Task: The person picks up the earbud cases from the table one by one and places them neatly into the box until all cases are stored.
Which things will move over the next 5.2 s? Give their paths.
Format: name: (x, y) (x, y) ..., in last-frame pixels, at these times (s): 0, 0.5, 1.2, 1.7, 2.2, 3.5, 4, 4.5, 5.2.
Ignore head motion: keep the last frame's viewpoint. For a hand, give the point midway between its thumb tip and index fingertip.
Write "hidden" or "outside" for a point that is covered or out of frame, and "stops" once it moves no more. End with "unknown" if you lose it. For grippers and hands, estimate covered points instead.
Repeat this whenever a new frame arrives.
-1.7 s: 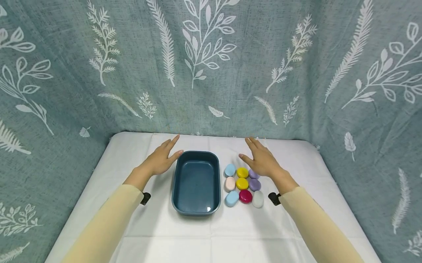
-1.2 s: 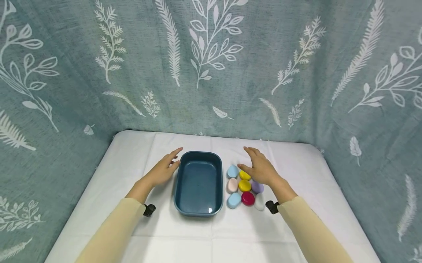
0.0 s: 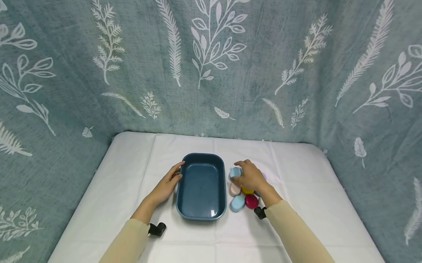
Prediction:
light blue earbud case: (235, 173) (235, 173) (236, 173) (236, 171) (233, 171) (214, 186) (212, 191) (211, 198) (210, 203)
right hand: (237, 169) (236, 170) (236, 170) (237, 168) (234, 167) (216, 182) (212, 187) (211, 195) (210, 201)

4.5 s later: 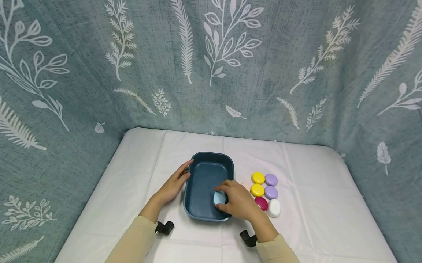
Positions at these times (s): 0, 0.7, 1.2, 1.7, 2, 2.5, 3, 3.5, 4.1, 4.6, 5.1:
right hand: (220, 196) (219, 202) (219, 202) (218, 200) (221, 190) (239, 178) (246, 181) (245, 186) (244, 186) (244, 184) (245, 181)

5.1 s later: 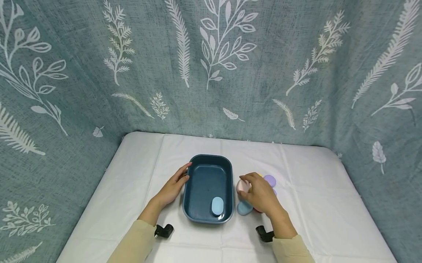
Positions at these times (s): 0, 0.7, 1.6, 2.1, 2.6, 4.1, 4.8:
pale pink earbud case: (243, 187) (239, 186) (223, 191) (215, 195) (207, 201) (204, 205) (204, 206)
right hand: (243, 183) (239, 181) (224, 187) (215, 192) (208, 197) (205, 202) (205, 201)

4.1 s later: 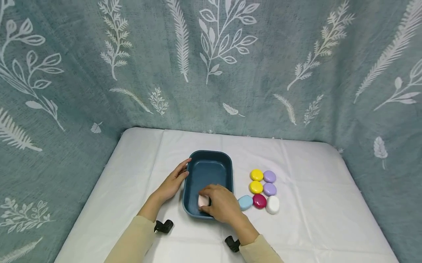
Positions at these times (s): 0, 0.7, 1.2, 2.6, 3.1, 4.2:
light blue earbud case: (245, 202) (245, 202) (245, 202) (245, 202) (244, 202) (246, 192)
right hand: (204, 198) (205, 198) (213, 189) (246, 199) (245, 200) (247, 189)

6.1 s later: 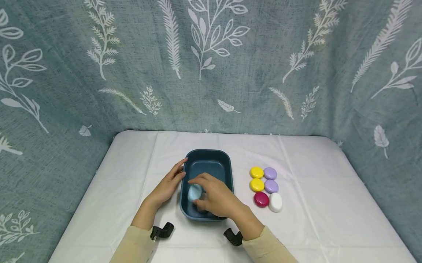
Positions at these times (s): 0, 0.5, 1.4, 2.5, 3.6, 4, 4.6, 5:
light blue earbud case: (194, 193) (191, 197) (191, 201) stops
right hand: (197, 189) (192, 192) (193, 194) (196, 194) (212, 187) (222, 183) (241, 184) (249, 188)

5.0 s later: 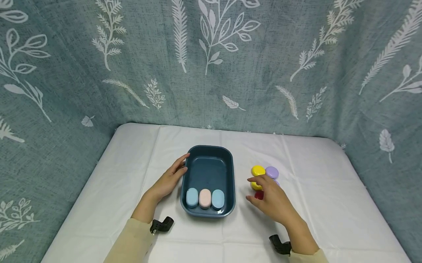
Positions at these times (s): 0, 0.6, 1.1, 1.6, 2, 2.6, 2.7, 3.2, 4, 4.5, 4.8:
magenta earbud case: (261, 196) (261, 196) (261, 198) (261, 198) (260, 199) (251, 188) (250, 187) (240, 179) (225, 177) (220, 180) (220, 180)
right hand: (251, 187) (260, 194) (261, 197) (260, 198) (258, 197) (251, 187) (250, 185) (240, 178) (225, 176) (220, 178) (220, 178)

